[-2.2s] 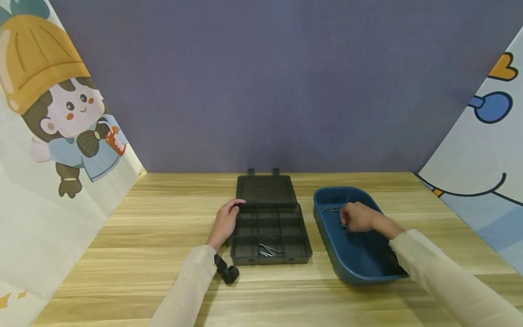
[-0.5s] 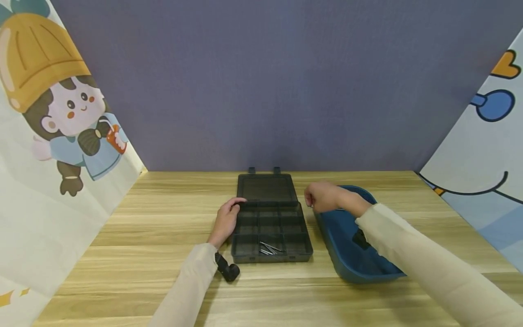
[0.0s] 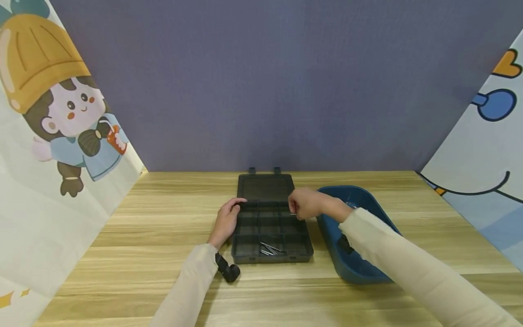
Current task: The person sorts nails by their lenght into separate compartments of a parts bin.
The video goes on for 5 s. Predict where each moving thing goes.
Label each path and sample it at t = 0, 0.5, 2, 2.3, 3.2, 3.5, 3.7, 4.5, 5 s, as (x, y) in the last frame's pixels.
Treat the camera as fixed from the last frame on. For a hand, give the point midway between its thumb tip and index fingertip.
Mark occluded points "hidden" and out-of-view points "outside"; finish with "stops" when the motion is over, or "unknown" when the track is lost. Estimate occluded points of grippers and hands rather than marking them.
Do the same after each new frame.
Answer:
silver nail: (292, 214) (278, 220) (271, 240) stops
right hand: (301, 216) (285, 223) (280, 222) (294, 215) (327, 211) (332, 213) (334, 215) (338, 214) (340, 217)

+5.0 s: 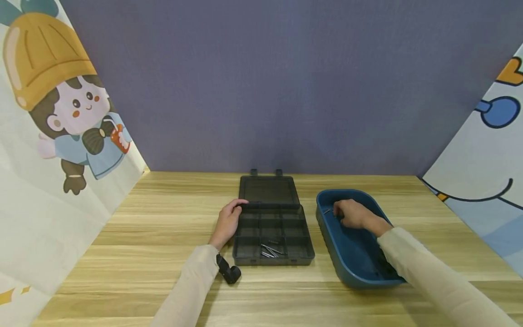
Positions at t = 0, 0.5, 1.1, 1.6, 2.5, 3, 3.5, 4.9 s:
silver nail: hidden hidden hidden (337, 226) (325, 212) (313, 212) (297, 217) (271, 234)
right hand: (342, 220) (343, 223) (346, 225) (345, 226) (336, 212) (320, 212) (304, 217) (275, 220)

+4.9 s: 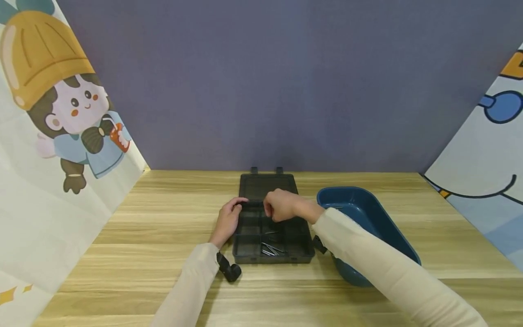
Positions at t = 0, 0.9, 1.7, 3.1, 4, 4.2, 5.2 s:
silver nail: hidden hidden hidden (331, 215) (331, 215) (330, 215) (313, 207)
right hand: (276, 218) (316, 208) (336, 210) (346, 222) (346, 217) (344, 215) (320, 206)

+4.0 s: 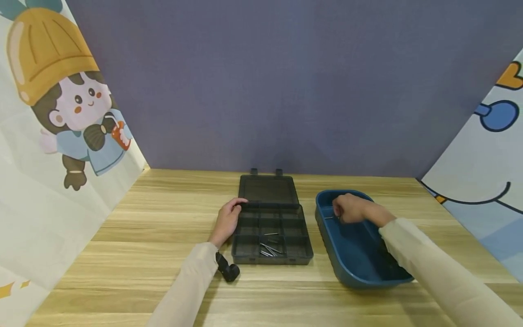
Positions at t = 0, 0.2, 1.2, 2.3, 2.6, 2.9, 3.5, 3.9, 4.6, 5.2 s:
silver nail: (329, 217) (329, 217) (312, 209) (272, 221) (269, 224) (269, 234) stops
right hand: (344, 219) (342, 217) (319, 208) (278, 222) (275, 226) (273, 225) (290, 218) (309, 213) (330, 211) (320, 215)

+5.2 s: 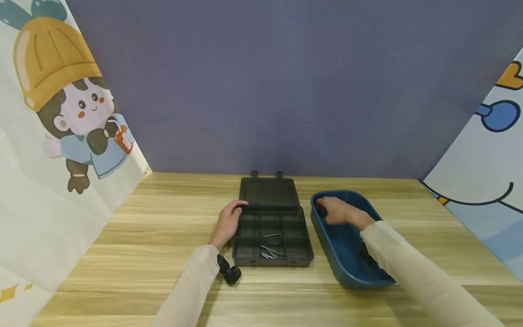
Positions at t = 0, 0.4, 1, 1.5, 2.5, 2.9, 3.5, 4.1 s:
silver nail: hidden hidden (324, 220) (326, 218) (326, 207) (312, 210) (282, 220) (273, 224)
right hand: (321, 217) (320, 219) (329, 221) (333, 220) (336, 209) (318, 212) (289, 223) (279, 226)

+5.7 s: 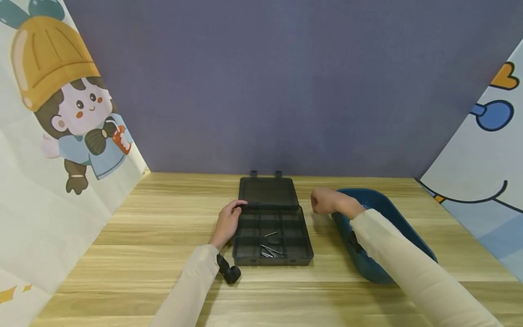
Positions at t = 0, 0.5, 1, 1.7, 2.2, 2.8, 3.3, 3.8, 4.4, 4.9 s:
dark plastic parts bin with hinged lid: (270, 220) (270, 220) (270, 220) (270, 220) (270, 219) (269, 206) (271, 197) (271, 209) (271, 215) (270, 216)
left hand: (245, 206) (242, 204) (237, 198) (230, 185) (236, 181) (235, 167) (236, 161) (229, 176) (229, 201) (236, 213)
right hand: (320, 210) (308, 206) (301, 202) (295, 191) (298, 186) (299, 166) (308, 162) (309, 177) (306, 202) (303, 213)

